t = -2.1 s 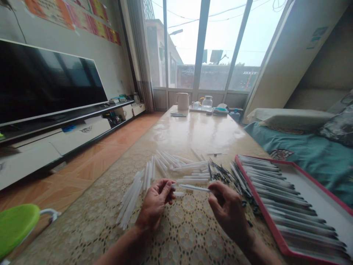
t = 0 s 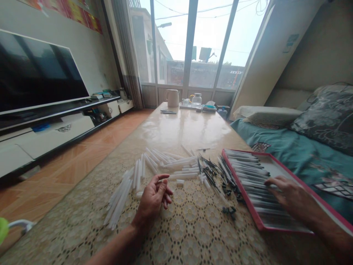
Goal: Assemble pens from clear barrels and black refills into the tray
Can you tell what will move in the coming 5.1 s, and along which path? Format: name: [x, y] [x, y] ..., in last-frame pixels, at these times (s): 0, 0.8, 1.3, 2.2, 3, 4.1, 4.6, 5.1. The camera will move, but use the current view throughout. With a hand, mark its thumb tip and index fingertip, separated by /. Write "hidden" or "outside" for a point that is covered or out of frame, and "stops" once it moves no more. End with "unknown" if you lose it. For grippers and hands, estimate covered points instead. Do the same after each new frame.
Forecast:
clear pen barrel: [183, 177] [179, 177] [173, 179] [157, 179] [147, 175] [158, 180] [161, 181] [162, 182]
black pen refill: hidden hidden hidden [206, 166] [180, 180] hidden hidden hidden
left hand: [170, 180]/[169, 177] [172, 185]/[173, 186] [176, 187]/[177, 181] [162, 178]/[160, 177] [150, 175]/[151, 175] [163, 182]/[163, 181] [165, 181]/[165, 182] [166, 181]/[166, 183]
right hand: [270, 188]/[267, 185] [192, 177]/[188, 178] [185, 185]/[183, 188] [211, 172]/[211, 173] [194, 185]/[192, 188] [209, 176]/[205, 175] [218, 173]/[216, 171] [217, 172]/[217, 173]

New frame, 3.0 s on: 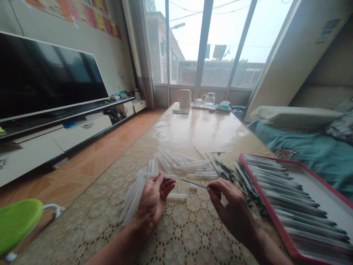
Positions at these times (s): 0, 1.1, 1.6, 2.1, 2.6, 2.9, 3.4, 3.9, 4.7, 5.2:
clear pen barrel: [161, 176] [173, 182] [175, 183] [176, 184] [175, 182] [176, 184] [179, 185] stops
black pen end plug: hidden hidden hidden hidden [225, 174] [202, 189] [200, 189] [201, 191] stops
left hand: [163, 175]/[164, 175] [177, 184]/[177, 183] [179, 183]/[178, 184] [179, 183]/[179, 185] [179, 183]/[178, 182] [181, 184]/[179, 183] [183, 185]/[182, 184] [185, 187]/[184, 186] stops
right hand: [211, 190]/[208, 194] [226, 182]/[221, 180] [236, 179]/[232, 176] [235, 178]/[234, 179] [225, 178]/[226, 180] [202, 191]/[203, 191] [199, 193]/[200, 193] [202, 190]/[200, 199] [200, 194]/[200, 201] [201, 194]/[202, 201]

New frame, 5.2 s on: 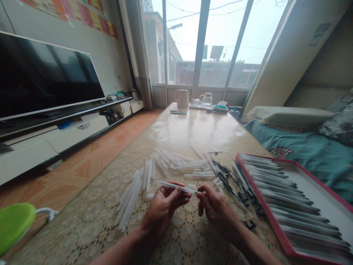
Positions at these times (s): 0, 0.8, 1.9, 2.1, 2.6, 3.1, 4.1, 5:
clear pen barrel: [177, 187] [177, 187] [204, 173] [203, 175] [196, 186] [191, 188] [214, 171] hidden
small clear pen cap: hidden hidden [191, 190] [185, 193] [175, 179] [176, 184] hidden hidden
left hand: [183, 189]/[182, 187] [183, 189]/[183, 188] [189, 202]/[197, 197] [183, 197]/[191, 193] [175, 179]/[174, 178] [182, 185]/[181, 184] [185, 186]/[179, 172] [184, 184]/[182, 180]
right hand: [198, 194]/[199, 202] [198, 193]/[201, 207] [210, 183]/[208, 185] [209, 185]/[207, 188] [210, 197]/[207, 194] [203, 195]/[201, 196] [220, 177]/[215, 178] [234, 164]/[229, 164]

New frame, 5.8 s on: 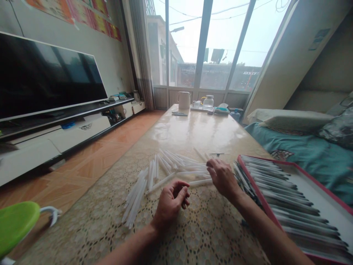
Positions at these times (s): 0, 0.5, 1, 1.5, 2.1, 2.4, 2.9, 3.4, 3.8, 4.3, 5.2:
clear pen barrel: [197, 165] [193, 186] [180, 182] [174, 180] [172, 179] [180, 183] [176, 179] [178, 181] [178, 182] stops
black pen refill: hidden hidden [225, 176] [220, 175] [199, 187] hidden hidden hidden hidden hidden hidden
black pen end plug: hidden hidden hidden hidden hidden hidden hidden hidden [206, 180] [200, 187] [199, 188]
left hand: [189, 187]/[189, 187] [195, 198]/[194, 185] [186, 182]/[185, 185] [180, 178]/[179, 181] [176, 178]/[176, 180] [184, 184]/[184, 182] [177, 182]/[177, 180] [179, 182]/[178, 180] [182, 183]/[180, 181] [184, 184]/[182, 182] [186, 184]/[185, 184]
right hand: [210, 169]/[207, 168] [203, 187]/[202, 191] [231, 186]/[231, 184] [229, 181]/[227, 184] [207, 190]/[205, 194] [201, 192]/[201, 188] [242, 179]/[238, 179] [242, 183]/[240, 183] [209, 184]/[205, 182] [200, 190]/[199, 190] [199, 190]/[199, 197]

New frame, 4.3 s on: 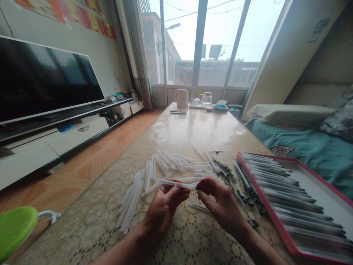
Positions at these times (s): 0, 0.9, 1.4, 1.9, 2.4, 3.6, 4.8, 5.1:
clear pen barrel: [176, 184] [176, 185] [178, 185] [177, 185] [177, 185] [206, 168] [194, 184] [191, 189]
small clear pen cap: hidden hidden hidden hidden hidden [179, 162] [176, 184] [177, 186]
left hand: [181, 186]/[179, 183] [182, 186]/[182, 185] [183, 187]/[183, 185] [182, 186]/[182, 185] [183, 186]/[181, 185] [178, 169]/[181, 173] [175, 183]/[173, 182] [178, 184]/[175, 184]
right hand: [198, 191]/[197, 190] [197, 191]/[198, 198] [199, 188]/[199, 202] [196, 192]/[197, 196] [197, 190]/[198, 201] [213, 177]/[211, 179] [212, 187]/[208, 186] [202, 195]/[200, 195]

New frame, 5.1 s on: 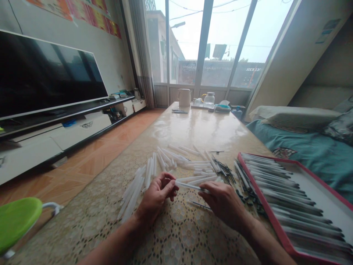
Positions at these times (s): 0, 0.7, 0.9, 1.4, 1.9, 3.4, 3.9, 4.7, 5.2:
clear pen barrel: [190, 186] [191, 191] [193, 183] [267, 157] [259, 160] hidden hidden hidden hidden
clear pen barrel: [194, 178] [194, 178] [194, 178] [194, 178] [194, 178] [168, 179] [166, 178] [171, 179] [173, 181]
black pen refill: [204, 206] [204, 206] [204, 206] [204, 206] [204, 206] [207, 204] [201, 188] [198, 187] hidden
left hand: [178, 181]/[175, 181] [184, 189]/[183, 188] [186, 187]/[184, 174] [186, 188]/[185, 179] [188, 192]/[189, 188] [173, 178]/[173, 180] [170, 177]/[171, 179] [175, 180]/[177, 181] [174, 182]/[176, 180]
right hand: [201, 193]/[199, 193] [197, 194]/[199, 206] [206, 187]/[206, 194] [275, 162]/[271, 161] [261, 166]/[258, 162] [216, 204]/[214, 208] [209, 195]/[211, 200] [205, 192]/[206, 193] [237, 183]/[235, 184]

